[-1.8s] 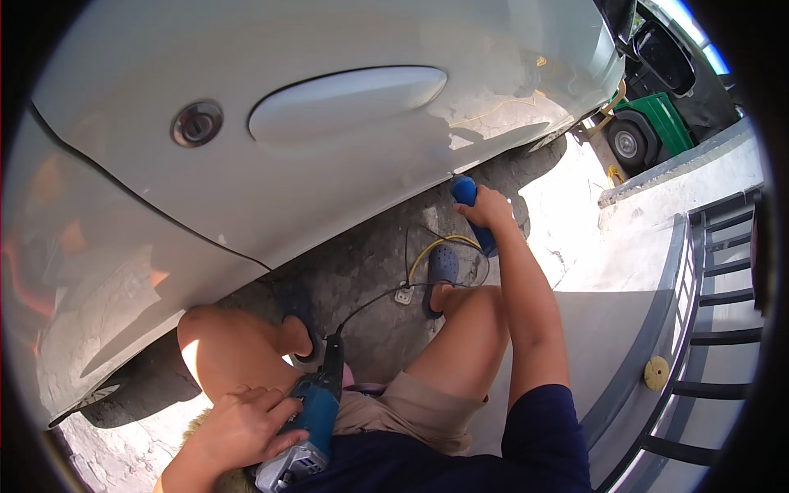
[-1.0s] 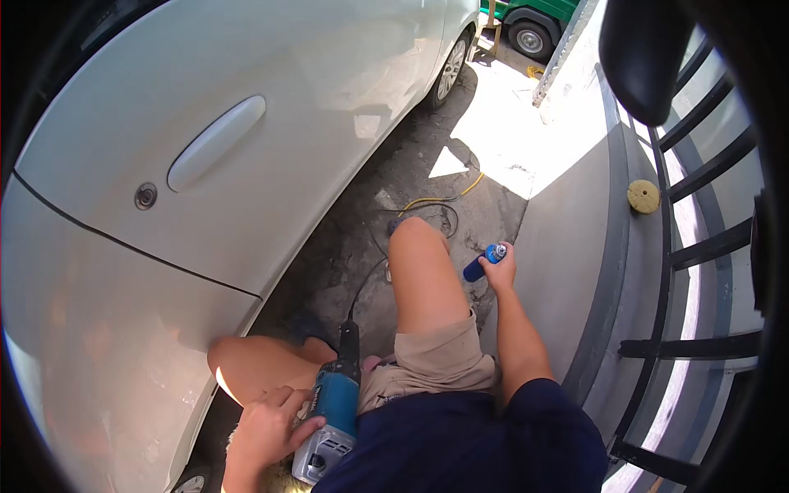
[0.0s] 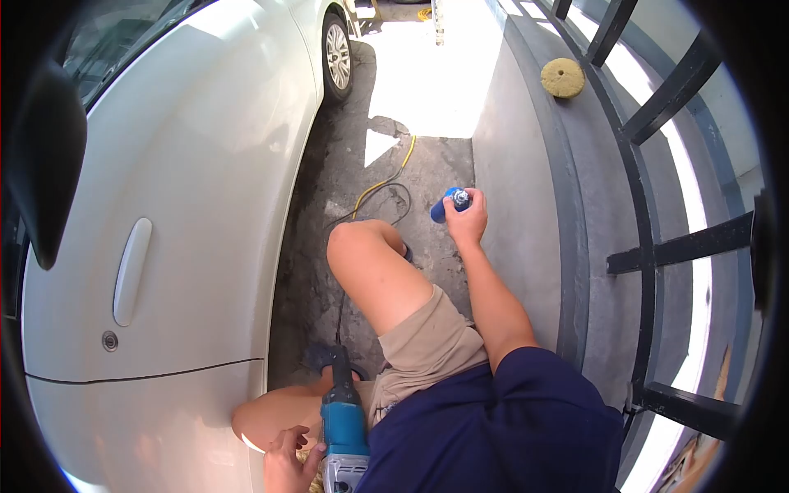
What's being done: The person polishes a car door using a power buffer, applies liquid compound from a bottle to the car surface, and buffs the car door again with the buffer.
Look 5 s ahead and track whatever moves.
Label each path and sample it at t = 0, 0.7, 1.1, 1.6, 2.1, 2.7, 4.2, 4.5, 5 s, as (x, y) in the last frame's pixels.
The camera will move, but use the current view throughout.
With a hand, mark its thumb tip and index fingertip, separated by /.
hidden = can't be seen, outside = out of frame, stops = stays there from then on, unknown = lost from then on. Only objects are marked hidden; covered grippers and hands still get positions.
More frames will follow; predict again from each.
blue compound bottle: (449, 206) (596, 169) (611, 157) (597, 157) stops
teal power buffer with wool pad: (344, 434) (346, 444) (349, 439) (343, 443) (350, 424) (357, 373) (334, 317) (327, 325) (314, 337)
left hand: (320, 446)/(303, 430) (316, 450)/(300, 429) (320, 443)/(305, 426) (322, 456)/(301, 438) outside (324, 487)/(292, 455) (298, 336)/(307, 338) (296, 344)/(304, 335) (290, 346)/(298, 336)
right hand: (448, 200)/(467, 191) (566, 202)/(586, 197) (575, 191)/(584, 181) (427, 204)/(427, 195) (367, 382)/(338, 384) (363, 389)/(341, 379) (377, 286)/(354, 276) (371, 283)/(357, 278) (343, 306)/(335, 302)

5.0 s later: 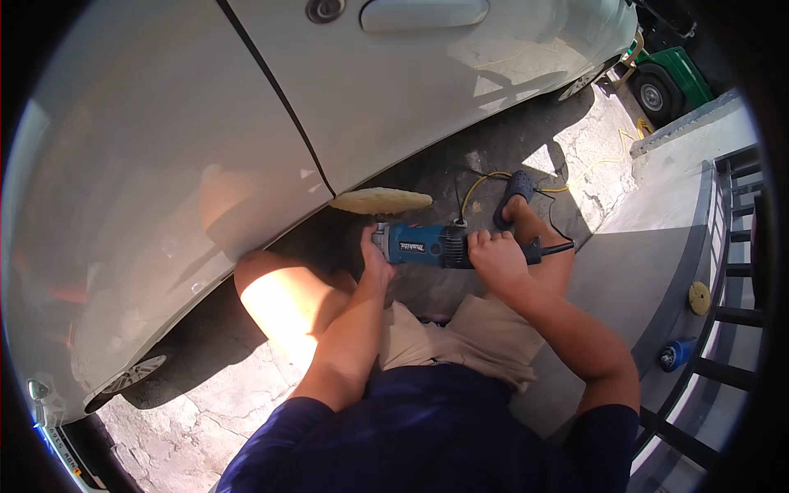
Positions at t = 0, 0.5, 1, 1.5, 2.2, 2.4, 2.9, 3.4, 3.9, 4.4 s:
teal power buffer with wool pad: (417, 244) (410, 248) (410, 259) (445, 252) (403, 264) (404, 260) (410, 263) (399, 260) (400, 261) (394, 272)
left hand: (373, 223)/(388, 223) (373, 222)/(388, 221) (368, 223)/(389, 221) (392, 224)/(420, 219) (365, 227)/(376, 224) (369, 229)/(380, 227) (375, 231)/(386, 227) (359, 231)/(372, 233) (369, 229)/(384, 229) (354, 224)/(385, 226)
right hand: (484, 255)/(482, 246) (472, 297)/(476, 272) (445, 285)/(444, 306) (501, 271)/(505, 293) (435, 304)/(432, 315) (437, 301)/(434, 314) (433, 306)/(431, 317) (435, 297)/(428, 313) (417, 313)/(419, 325) (414, 321)/(417, 328)

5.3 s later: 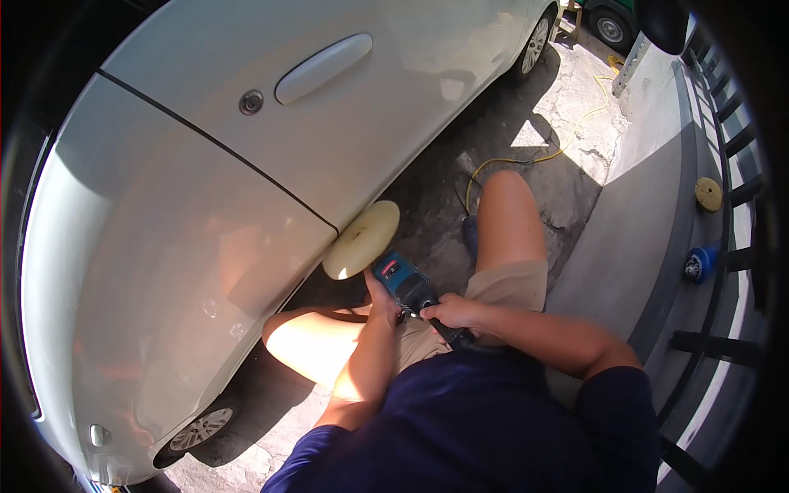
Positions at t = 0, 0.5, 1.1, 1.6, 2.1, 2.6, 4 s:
teal power buffer with wool pad: (398, 277) (431, 239) (412, 271) (422, 269) (421, 265) (405, 261) (378, 256)
left hand: (365, 260)/(396, 256) (414, 221)/(436, 227) (392, 253)/(410, 256) (400, 247)/(424, 251) (399, 242)/(423, 246) (388, 242)/(408, 246) (365, 238)/(385, 238)
right hand: (420, 312)/(426, 319) (440, 273)/(447, 282) (424, 304)/(431, 313) (441, 310)/(445, 325) (435, 299)/(437, 317) (413, 288)/(418, 302) (378, 274)/(388, 291)

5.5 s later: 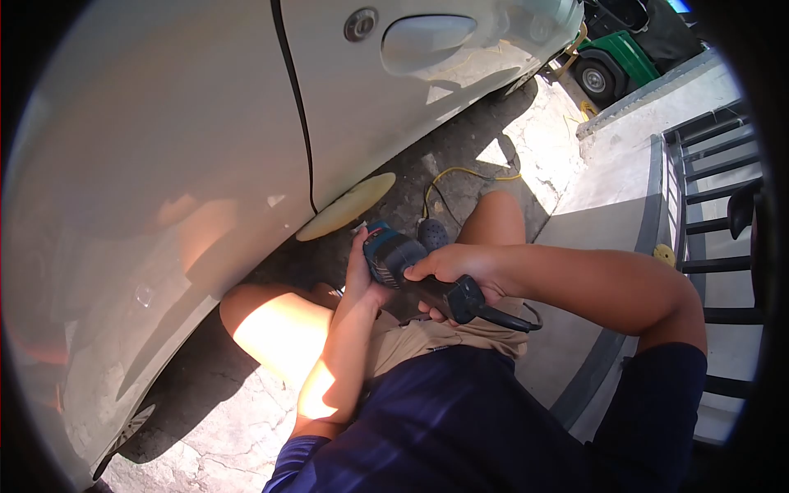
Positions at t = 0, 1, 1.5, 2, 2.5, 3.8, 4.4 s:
teal power buffer with wool pad: (390, 251) (381, 249) (385, 272) (399, 281) (388, 276) (386, 266) (403, 275)
left hand: (363, 224)/(390, 229) (358, 223)/(378, 227) (365, 245)/(383, 254) (384, 250)/(397, 263) (369, 252)/(383, 263) (363, 241)/(380, 252) (379, 259)/(410, 262)
right hand: (409, 272)/(415, 289) (392, 266)/(400, 280) (401, 289)/(402, 310) (412, 305)/(406, 319) (398, 306)/(394, 314) (387, 285)/(379, 294) (417, 317)/(408, 307)

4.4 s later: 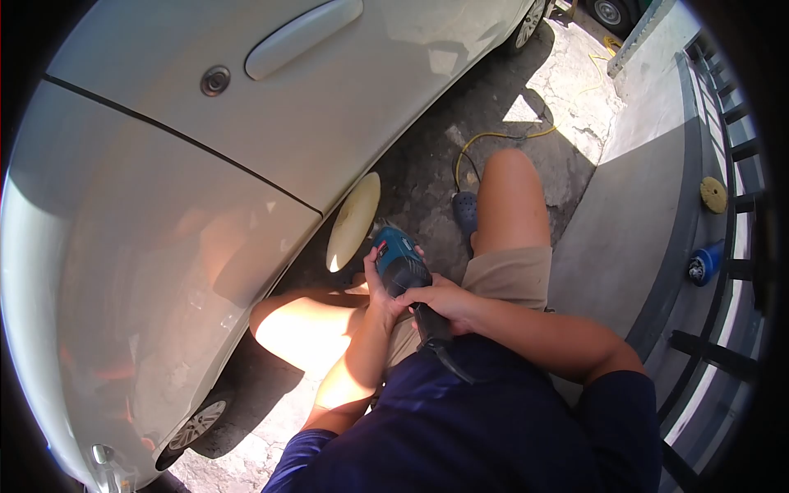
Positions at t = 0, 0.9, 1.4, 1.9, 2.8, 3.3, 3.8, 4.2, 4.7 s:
teal power buffer with wool pad: (397, 258) (366, 290) (387, 285) (360, 270) (349, 277) (345, 275) (341, 273) (357, 248) (359, 275)
left hand: (374, 246)/(411, 243) (347, 299)/(361, 282) (372, 270)/(399, 280) (345, 253)/(372, 262) (331, 258)/(360, 264) (326, 254)/(358, 263) (326, 255)/(359, 269) (344, 230)/(372, 245) (349, 259)/(371, 268)
right hand: (400, 299)/(407, 289) (360, 343)/(390, 319) (375, 326)/(378, 330) (339, 320)/(344, 320) (323, 326)/(341, 321) (314, 321)/(334, 320) (313, 317)/(322, 321) (331, 284)/(345, 288) (356, 309)/(369, 322)

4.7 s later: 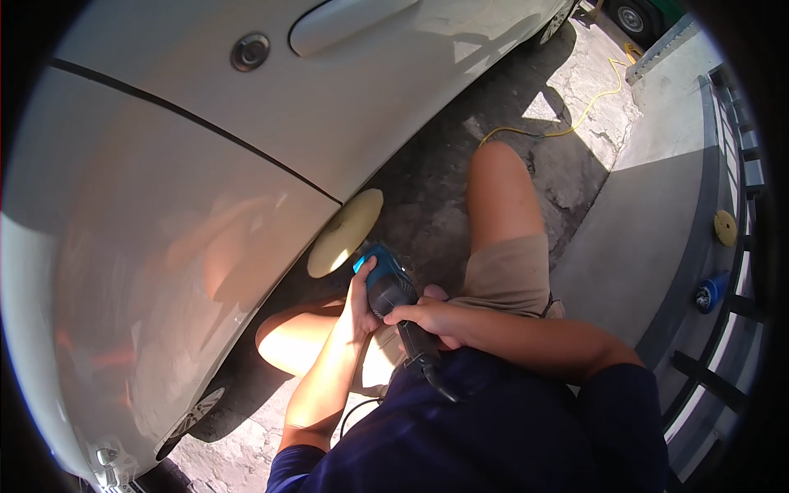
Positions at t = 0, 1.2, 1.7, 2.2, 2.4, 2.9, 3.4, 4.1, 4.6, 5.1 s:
teal power buffer with wool pad: (385, 276) (414, 262) (422, 252) (418, 258) (409, 278) (411, 268) (412, 260) (391, 294) (392, 291) (404, 266)
left hand: (373, 257)/(394, 266) (403, 241)/(420, 252) (405, 232)/(427, 243) (396, 243)/(425, 250) (386, 267)/(415, 266) (388, 258)/(419, 256) (386, 244)/(423, 252) (368, 309)/(370, 283) (371, 308)/(366, 281) (381, 260)/(410, 257)
right hand: (384, 315)/(394, 326) (426, 306)/(423, 307) (430, 298)/(431, 296) (418, 320)/(436, 297) (409, 349)/(444, 308) (404, 335)/(436, 300) (401, 321)/(434, 292) (379, 362)/(415, 330) (380, 363)/(413, 330) (393, 322)/(417, 301)

